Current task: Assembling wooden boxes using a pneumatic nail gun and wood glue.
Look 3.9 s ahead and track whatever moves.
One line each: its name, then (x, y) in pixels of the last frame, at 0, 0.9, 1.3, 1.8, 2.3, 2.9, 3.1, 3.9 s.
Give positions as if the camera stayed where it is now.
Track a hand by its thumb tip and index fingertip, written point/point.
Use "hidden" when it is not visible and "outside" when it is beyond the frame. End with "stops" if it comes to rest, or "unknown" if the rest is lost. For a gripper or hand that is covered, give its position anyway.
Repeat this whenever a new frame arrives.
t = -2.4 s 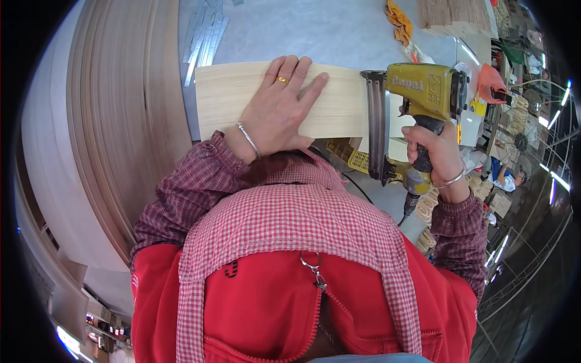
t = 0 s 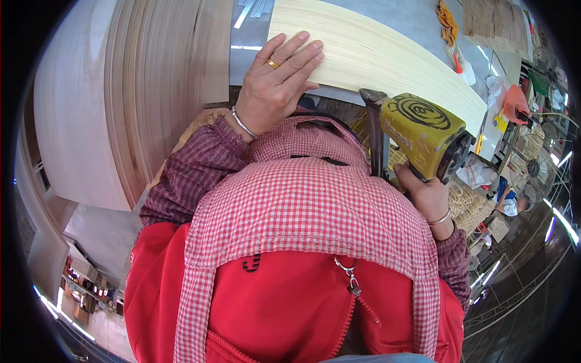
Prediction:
yellow pneumatic nail gun: (416, 141) (357, 70) (345, 71) (370, 88) (360, 87) (352, 86) (357, 83) (346, 106)
long light wooden box: hidden (266, 84) (253, 88) (286, 106) (307, 120) (310, 113) (310, 114) (305, 118)
right hand: (397, 173)/(403, 158) (341, 124)/(346, 107) (330, 126)/(336, 106) (362, 130)/(366, 110) (362, 132)/(363, 112) (355, 134)/(356, 110) (358, 134)/(359, 110) (353, 157)/(353, 127)

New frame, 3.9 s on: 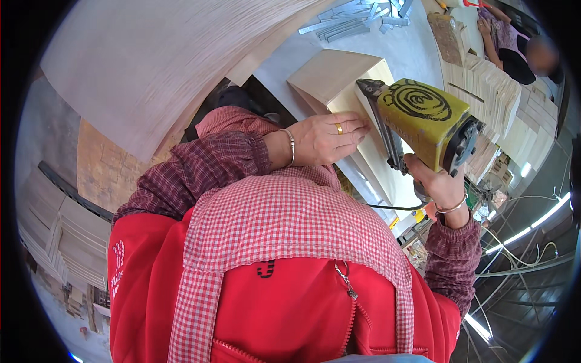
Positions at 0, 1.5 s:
yellow pneumatic nail gun: (421, 127) (409, 139)
left hand: (352, 143)/(364, 137) (341, 146)/(341, 146)
right hand: (409, 161)/(415, 142) (402, 172)/(401, 151)

